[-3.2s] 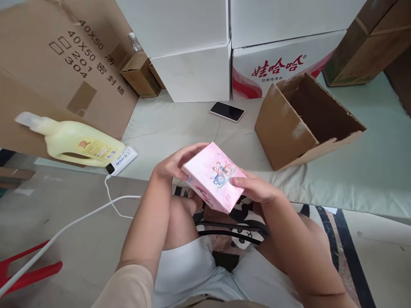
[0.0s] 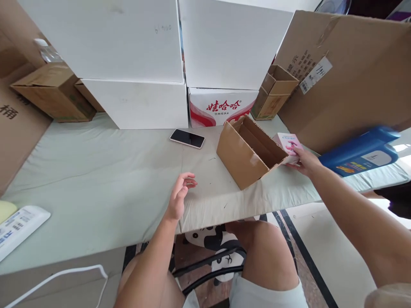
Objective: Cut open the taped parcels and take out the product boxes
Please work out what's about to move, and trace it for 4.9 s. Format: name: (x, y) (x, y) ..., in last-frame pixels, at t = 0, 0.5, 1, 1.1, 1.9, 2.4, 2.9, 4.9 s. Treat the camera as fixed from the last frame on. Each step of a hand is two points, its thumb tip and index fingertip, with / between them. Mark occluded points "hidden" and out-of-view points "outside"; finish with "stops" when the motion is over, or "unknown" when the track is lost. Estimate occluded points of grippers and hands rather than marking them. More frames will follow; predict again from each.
small pink product box: (288, 146) (270, 122) (261, 107) (261, 107) (261, 107) hidden hidden hidden
plain open carton with torn edges: (249, 151) (249, 151) (249, 151) (249, 151) (288, 136) (273, 115) (270, 108) hidden
left hand: (186, 185)/(193, 178) (187, 179)/(196, 176) (186, 176)/(195, 176) (184, 176)/(194, 176) (179, 184)/(189, 185) (186, 175)/(193, 179) (188, 176)/(194, 180) (49, 202)/(82, 198)
right hand: (289, 144)/(293, 148) (277, 118)/(269, 127) (268, 111)/(263, 114) (285, 112)/(278, 115) (290, 151)/(309, 153) (279, 125)/(285, 123) (268, 117)/(278, 106) (51, 123)/(40, 113)

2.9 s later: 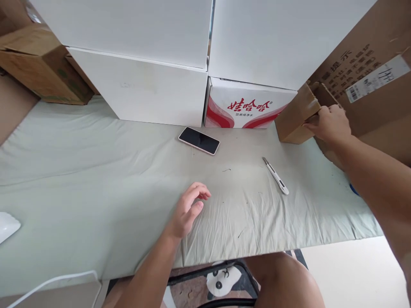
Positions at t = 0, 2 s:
left hand: (203, 200)/(208, 202) (4, 223)/(57, 216)
right hand: (301, 126)/(318, 114) (25, 103)/(10, 87)

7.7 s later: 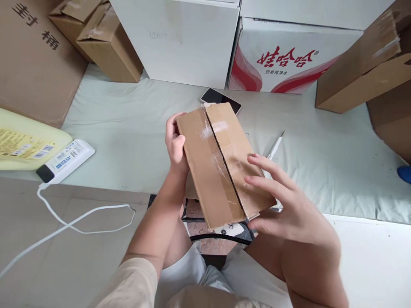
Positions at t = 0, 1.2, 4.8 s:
carton with green print: (223, 164) (252, 203) (298, 150)
left hand: (180, 129)/(188, 115) (197, 204)/(196, 224) unknown
right hand: (251, 233)/(245, 179) (254, 236)/(243, 199) (247, 175)/(278, 160)

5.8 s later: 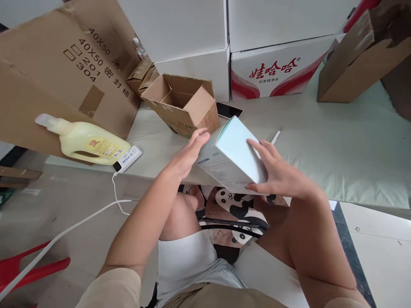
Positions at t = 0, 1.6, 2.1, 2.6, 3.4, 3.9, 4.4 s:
pale blue and white product box: (232, 156) (259, 71) (349, 113) (333, 114) (330, 85) (314, 57) (314, 57)
right hand: (245, 188)/(245, 142) (278, 62)/(273, 68) (383, 128)/(383, 123) (379, 129)/(379, 133) (384, 89)/(391, 91) (348, 66)/(352, 70) (218, 109)/(208, 87)

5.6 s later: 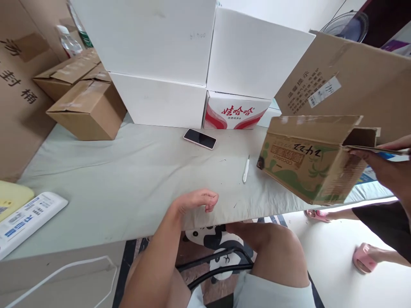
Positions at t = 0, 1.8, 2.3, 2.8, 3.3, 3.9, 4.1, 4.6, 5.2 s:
carton with green print: (315, 158) (283, 116) (266, 121) stops
small taped brown parcel: (89, 110) (89, 110) (89, 110) (99, 109) (112, 119) (210, 199) (217, 201) (215, 201) (215, 204)
white utility knife: (246, 170) (246, 170) (246, 170) (246, 170) (246, 170) (246, 170) (246, 170) (254, 166) (246, 175)
left hand: (218, 203)/(206, 207) (224, 187)/(212, 192) (209, 188)/(201, 197) (145, 194)/(155, 206) (117, 184)/(129, 198) (170, 169)/(171, 162) (185, 165)/(189, 163) (191, 163)/(191, 163) (199, 175)/(195, 166)
right hand: (344, 145)/(372, 153) (282, 127)/(283, 129) (237, 134)/(235, 133) (95, 138)/(80, 125) (100, 140)/(88, 127) (249, 199)/(247, 197) (249, 179)/(253, 171) (255, 173)/(253, 167) (236, 168)/(234, 172)

